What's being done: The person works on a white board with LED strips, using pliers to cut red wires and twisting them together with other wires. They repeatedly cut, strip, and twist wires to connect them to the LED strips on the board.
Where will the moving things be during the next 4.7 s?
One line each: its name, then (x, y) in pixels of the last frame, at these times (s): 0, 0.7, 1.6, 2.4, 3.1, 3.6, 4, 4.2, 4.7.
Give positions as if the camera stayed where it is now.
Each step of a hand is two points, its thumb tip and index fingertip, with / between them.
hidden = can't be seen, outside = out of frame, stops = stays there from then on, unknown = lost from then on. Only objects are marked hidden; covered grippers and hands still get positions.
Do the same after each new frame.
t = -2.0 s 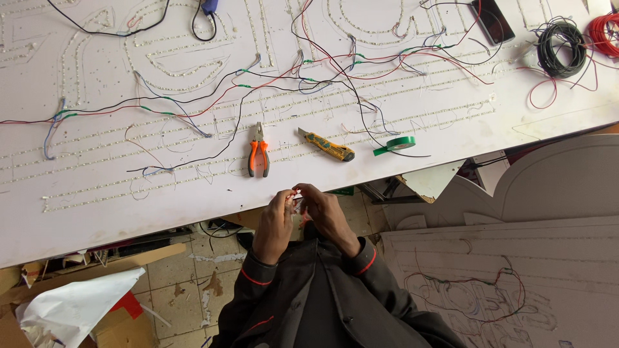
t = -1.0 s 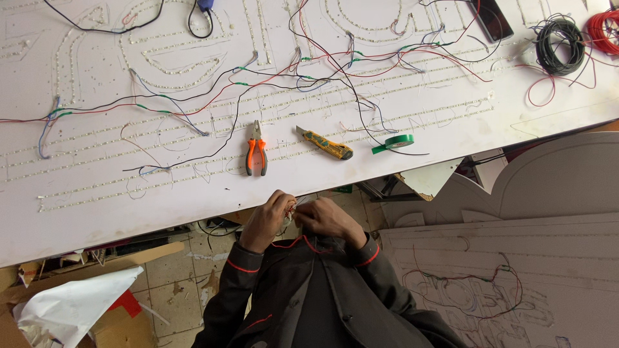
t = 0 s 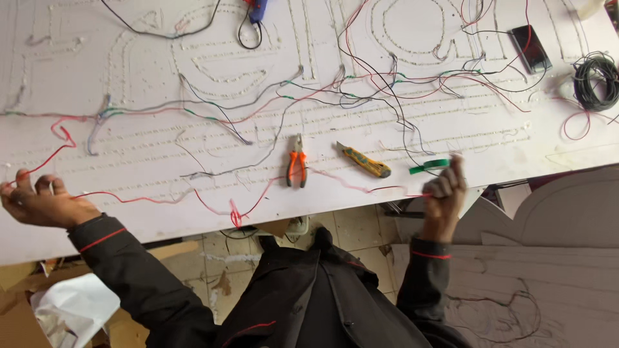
long red wire: (235, 215) (181, 107) (230, 80) (150, 107) (249, 213) (310, 186) (329, 185) (336, 171) (306, 176)
crinkled red wire: (60, 140) (146, 44) (159, 17) (187, 22) stops
left hand: (19, 186)/(11, 179) (104, 46)/(67, 47) (184, 65)/(184, 73) (167, 110)/(185, 110) (314, 158)/(319, 154) (263, 126)/(273, 104) (303, 119)/(318, 101) (334, 128)/(350, 114) (276, 125)/(285, 104)
right hand: (456, 162)/(456, 164) (286, 144)/(286, 150) (285, 100)/(282, 98) (307, 161)/(306, 167) (339, 198)/(329, 201) (337, 217)/(337, 239) (359, 195)/(335, 196) (338, 191)/(335, 177) (391, 203)/(388, 204)

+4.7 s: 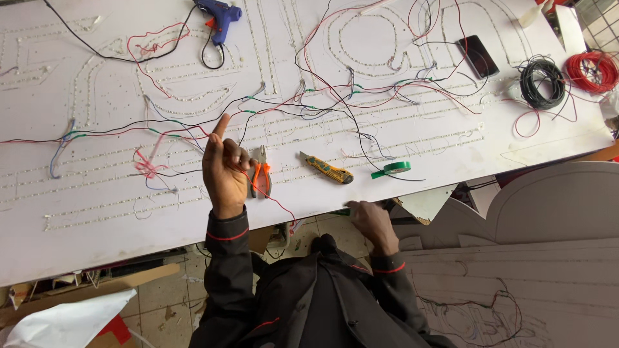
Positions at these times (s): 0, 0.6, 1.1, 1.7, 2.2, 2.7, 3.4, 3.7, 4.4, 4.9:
long red wire: (253, 186) (276, 174) (242, 178) (220, 187) (261, 145) (280, 160) (245, 143) (276, 128) (307, 147) (306, 162)
left hand: (217, 138)/(229, 118) (255, 130)/(264, 132) (172, 113)/(176, 113) (174, 124)/(176, 133) (246, 138)/(256, 145) (268, 147)/(275, 167) (209, 123)/(206, 152) (243, 130)/(247, 136) (293, 146)/(300, 144) (292, 171)/(301, 172)
right hand: (348, 209)/(346, 211) (295, 195)/(287, 192) (301, 220)/(294, 220) (314, 209)/(319, 212) (290, 174)/(289, 173) (269, 163)/(266, 137) (309, 148)/(321, 168) (322, 144)/(316, 147) (321, 155)/(332, 174) (327, 155)/(327, 142)

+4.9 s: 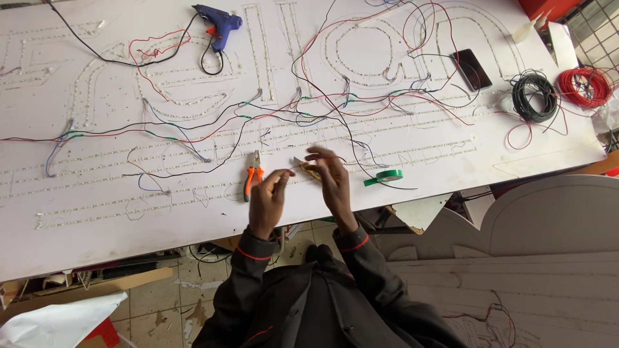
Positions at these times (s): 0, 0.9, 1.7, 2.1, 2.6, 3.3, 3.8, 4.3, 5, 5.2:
orange-handled pliers: (254, 175) (254, 175) (254, 175) (254, 175) (254, 175) (245, 191) (197, 251) (231, 224) (247, 217) (244, 221)
long red wire: (298, 166) (325, 200) (266, 204) (261, 210) (248, 189) (216, 223) (219, 230) (224, 212) (243, 203) (241, 206)
left hand: (284, 175)/(293, 176) (310, 240)/(310, 220) (231, 175)/(241, 168) (211, 160)/(218, 157) (181, 142)/(194, 142) (193, 191)/(198, 191) (196, 207)/(193, 208) (217, 206)/(221, 205) (234, 199)/(240, 191) (233, 204)/(241, 198)
right hand: (318, 160)/(319, 148) (309, 135)/(312, 150) (269, 209)/(278, 227) (276, 222)/(278, 238) (283, 185)/(282, 202) (242, 202)/(246, 204) (202, 256)/(202, 261) (233, 228)/(231, 231) (243, 216)/(250, 230) (239, 224)/(250, 234)

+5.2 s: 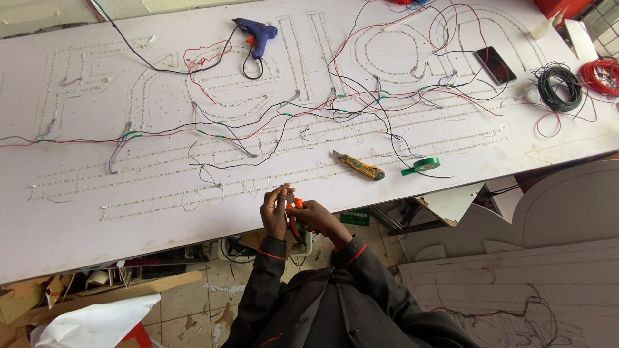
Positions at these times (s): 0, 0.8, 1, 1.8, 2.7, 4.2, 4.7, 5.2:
orange-handled pliers: (294, 207) (298, 200) (306, 196) (273, 195) (281, 186) (278, 153) stops
long red wire: (291, 192) (300, 195) (307, 187) (280, 184) (283, 171) (200, 147) (193, 157) (192, 141)
left hand: (284, 190)/(291, 185) (292, 191)/(297, 189) (295, 187)/(301, 184) (259, 178)/(267, 179) (262, 172)/(268, 171) (165, 144)/(167, 139) (178, 163)/(180, 161) (181, 145)/(184, 144)
right hand: (287, 212)/(297, 221) (289, 207)/(302, 216) (296, 205)/(312, 214) (263, 204)/(270, 210) (275, 190)/(280, 195) (198, 143)/(196, 145) (187, 149)/(188, 138) (187, 130)/(189, 130)

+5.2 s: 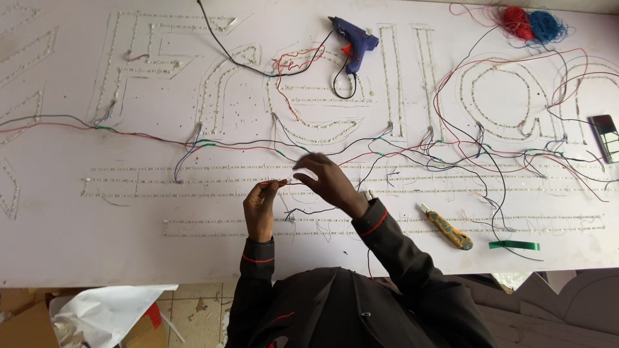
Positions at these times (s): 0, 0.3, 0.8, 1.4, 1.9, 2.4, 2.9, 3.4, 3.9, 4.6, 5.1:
long red wire: (288, 181) (327, 187) (347, 199) (355, 197) (357, 197) (357, 199) (353, 203) stops
short thin lead wire: (281, 197) (281, 197) (288, 198) (293, 195) stops
left hand: (276, 184)/(278, 182) (277, 175)/(277, 173) (285, 181)/(284, 181) (295, 189)/(294, 186) (298, 193)/(294, 191) (294, 193)/(296, 194) (286, 184)/(285, 184) (292, 190)/(294, 192) (287, 184)/(286, 185) (289, 185)/(288, 187) (292, 186)/(292, 186)
right hand: (296, 178)/(296, 176) (288, 195)/(289, 191) (289, 184)/(289, 183) (296, 182)/(297, 181) (297, 184)/(299, 181) (298, 188)/(299, 188) (292, 196)/(294, 192) (300, 187)/(301, 186) (295, 195)/(296, 193) (300, 185)/(303, 176) (300, 188)/(299, 185)

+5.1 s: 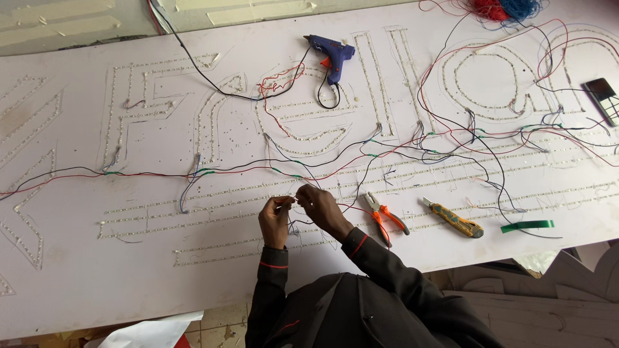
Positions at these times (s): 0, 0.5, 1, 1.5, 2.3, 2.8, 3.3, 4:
long red wire: (352, 207) (355, 208) (356, 209) (356, 213) (356, 209) (357, 217) (356, 221) (359, 222)

